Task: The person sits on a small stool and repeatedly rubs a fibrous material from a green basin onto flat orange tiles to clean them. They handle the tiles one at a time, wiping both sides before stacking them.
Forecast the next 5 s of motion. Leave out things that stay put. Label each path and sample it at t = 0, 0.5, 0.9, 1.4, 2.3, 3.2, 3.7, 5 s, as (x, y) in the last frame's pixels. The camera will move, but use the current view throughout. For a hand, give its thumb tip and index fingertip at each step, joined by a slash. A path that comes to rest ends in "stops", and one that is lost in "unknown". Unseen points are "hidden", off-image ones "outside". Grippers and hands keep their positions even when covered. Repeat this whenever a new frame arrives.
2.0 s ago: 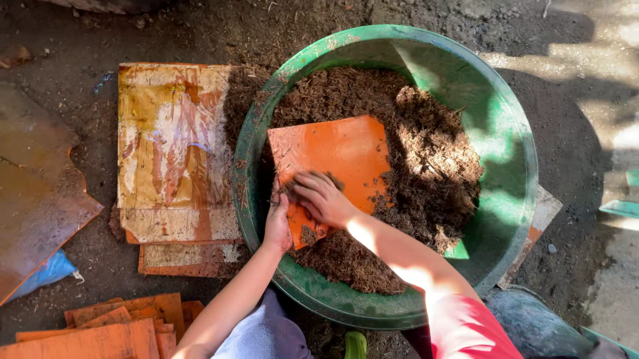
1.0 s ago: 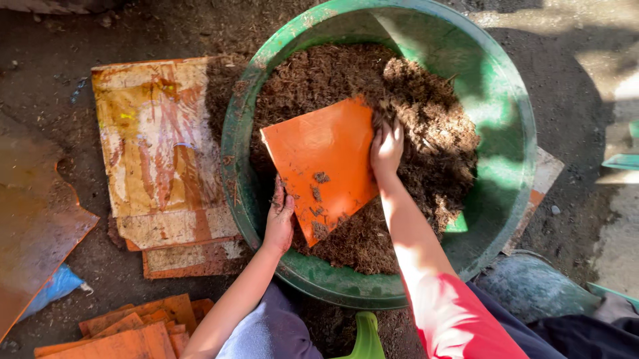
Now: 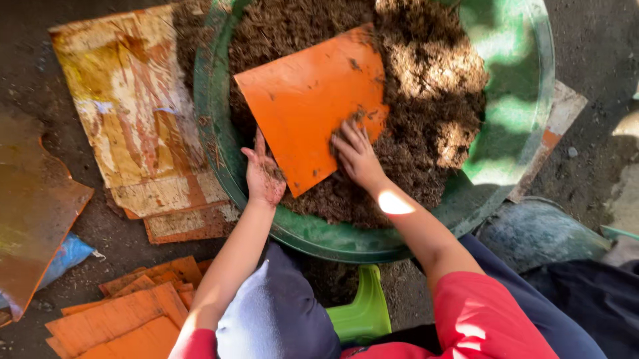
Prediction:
flat orange tile: (312, 105) (314, 108) (316, 106) (308, 113) (292, 117) (317, 93) (324, 94) (325, 104)
handful of brown fibre: (345, 140) (298, 182) (301, 152) (322, 106) (396, 123) (328, 49) (327, 69) (294, 69)
left hand: (240, 148)/(266, 124) (242, 151)/(272, 135) (257, 150)/(284, 136) (280, 151)/(268, 134) (232, 123)/(232, 117) (263, 75)/(256, 71) (259, 98)/(253, 93) (268, 99)/(236, 54)
right hand: (337, 157)/(327, 140) (303, 199)/(285, 186) (305, 162)/(304, 142) (322, 117)/(318, 91) (384, 132)/(386, 108) (317, 82)/(320, 32) (327, 81)/(322, 57) (296, 83)/(286, 49)

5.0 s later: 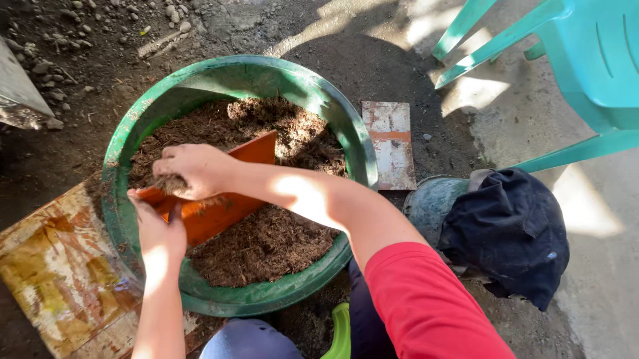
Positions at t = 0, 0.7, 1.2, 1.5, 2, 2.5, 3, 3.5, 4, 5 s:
flat orange tile: (218, 194) (227, 187) (211, 189) (221, 170) (207, 188) (199, 193) (231, 165) (213, 193) (207, 195) (188, 170)
handful of brown fibre: (173, 182) (221, 149) (264, 130) (252, 109) (271, 138) (276, 132) (274, 101) (226, 155) (265, 132) hidden
left hand: (170, 210)/(132, 193) (175, 181)/(161, 172) (146, 201)/(131, 199) (163, 212)/(156, 210) (147, 191)/(146, 191) (134, 195)/(133, 198) (169, 210)/(168, 208) (174, 194)/(168, 186) (162, 195)/(145, 184) (127, 204)/(115, 202)
right hand: (179, 189)/(160, 172) (222, 154)/(210, 142) (263, 125)/(256, 122) (243, 111)/(238, 105) (256, 142)/(251, 142) (265, 135)/(262, 128) (256, 95)/(255, 93) (215, 156)/(218, 148) (251, 135)/(254, 129) (279, 235)/(259, 202)

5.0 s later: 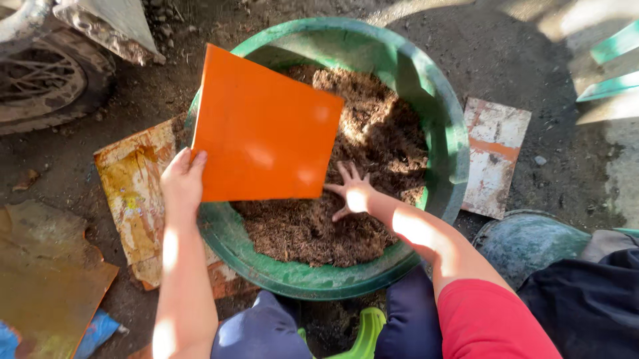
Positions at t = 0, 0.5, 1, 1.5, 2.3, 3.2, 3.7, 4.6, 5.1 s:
flat orange tile: (265, 132) (268, 151) (288, 154) (287, 164) (289, 162) (198, 109) (184, 159) (169, 162) (85, 283)
handful of brown fibre: hidden hidden (288, 181) (291, 126) (271, 157) hidden hidden hidden hidden
left hand: (204, 154)/(195, 148) (215, 175)/(211, 175) (229, 188)/(254, 177) (237, 195)/(253, 191) (239, 195)/(254, 188) (171, 125)/(159, 113) (146, 138)/(144, 126) (118, 201)/(89, 189) (72, 338)/(70, 333)
right hand: (335, 219)/(324, 179) (349, 213)/(330, 198) (291, 215)/(270, 194) (278, 118)/(287, 104) (258, 168)/(250, 149) (339, 137)/(327, 124) (327, 173)/(314, 152) (317, 161)/(308, 137) (320, 158)/(313, 133)

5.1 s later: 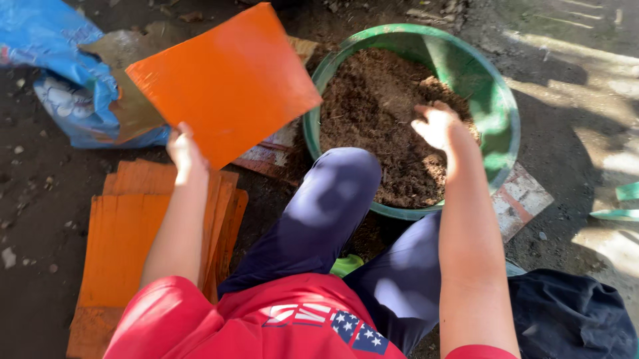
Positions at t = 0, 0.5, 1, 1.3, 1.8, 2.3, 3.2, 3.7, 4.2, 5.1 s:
flat orange tile: (228, 88) (134, 242) (145, 242) stops
stained white and brown tile: (298, 60) (298, 60) (298, 60) (298, 60) (298, 60) (278, 77) (276, 77) (252, 71) (221, 41) (380, 121)
left hand: (183, 117)/(185, 114) (103, 304)/(120, 295) (211, 170)/(199, 166) (289, 119)/(296, 131) (279, 117)/(287, 122) (269, 120)/(280, 123) (278, 122)/(276, 131) (222, 103)/(231, 108) (184, 69)/(179, 63) (328, 147)/(325, 147)
right hand: (416, 124)/(418, 109) (429, 131)/(428, 119) (414, 134)/(416, 123) (395, 134)/(393, 122) (400, 143)/(399, 128) (405, 143)/(405, 130) (408, 149)/(409, 137) (415, 148)/(415, 136) (426, 146)/(428, 133) (410, 163)/(412, 158)

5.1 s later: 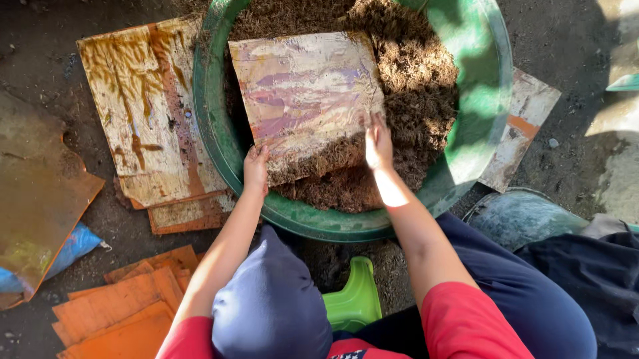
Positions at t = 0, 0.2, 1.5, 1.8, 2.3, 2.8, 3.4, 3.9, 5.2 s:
handful of brown fibre: hidden hidden (397, 123) (315, 124) (371, 74) (288, 129) (409, 74) (308, 132) (259, 61)
left hand: (266, 140)/(262, 137) (267, 146)/(269, 141) (266, 149)/(251, 133) (273, 146)/(255, 129) (272, 153)/(254, 137) (264, 159)/(252, 142) (264, 163)/(252, 146) (279, 157)/(263, 138) (283, 171)/(260, 151)
right hand: (369, 124)/(370, 105) (327, 140)/(343, 123) (381, 134)/(399, 111) (299, 146)/(309, 108) (352, 69)/(364, 52) (279, 149)/(278, 119) (402, 111)/(393, 87) (311, 152)/(319, 109) (257, 74)/(242, 55)

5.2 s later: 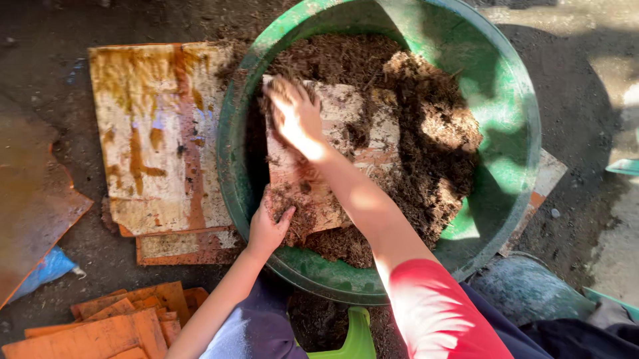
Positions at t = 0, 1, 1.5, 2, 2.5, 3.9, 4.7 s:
stained white and brown tile: (334, 155) (323, 159) (320, 153) (321, 155) (326, 147) (329, 139) (326, 147)
handful of brown fibre: (283, 95) (387, 137) (332, 128) (394, 108) (351, 180) (393, 207) (383, 117)
left hand: (292, 209)/(269, 185) (286, 204)/(267, 185) (277, 201)/(260, 184) (277, 203)/(264, 185) (282, 191)/(266, 175) (285, 177)/(269, 162) (276, 189)/(269, 176)
right hand: (278, 106)/(267, 87) (379, 130)/(389, 113) (315, 136)/(316, 117) (385, 107)/(392, 91) (340, 167)/(345, 151) (379, 218)/(399, 196) (358, 128)/(371, 114)

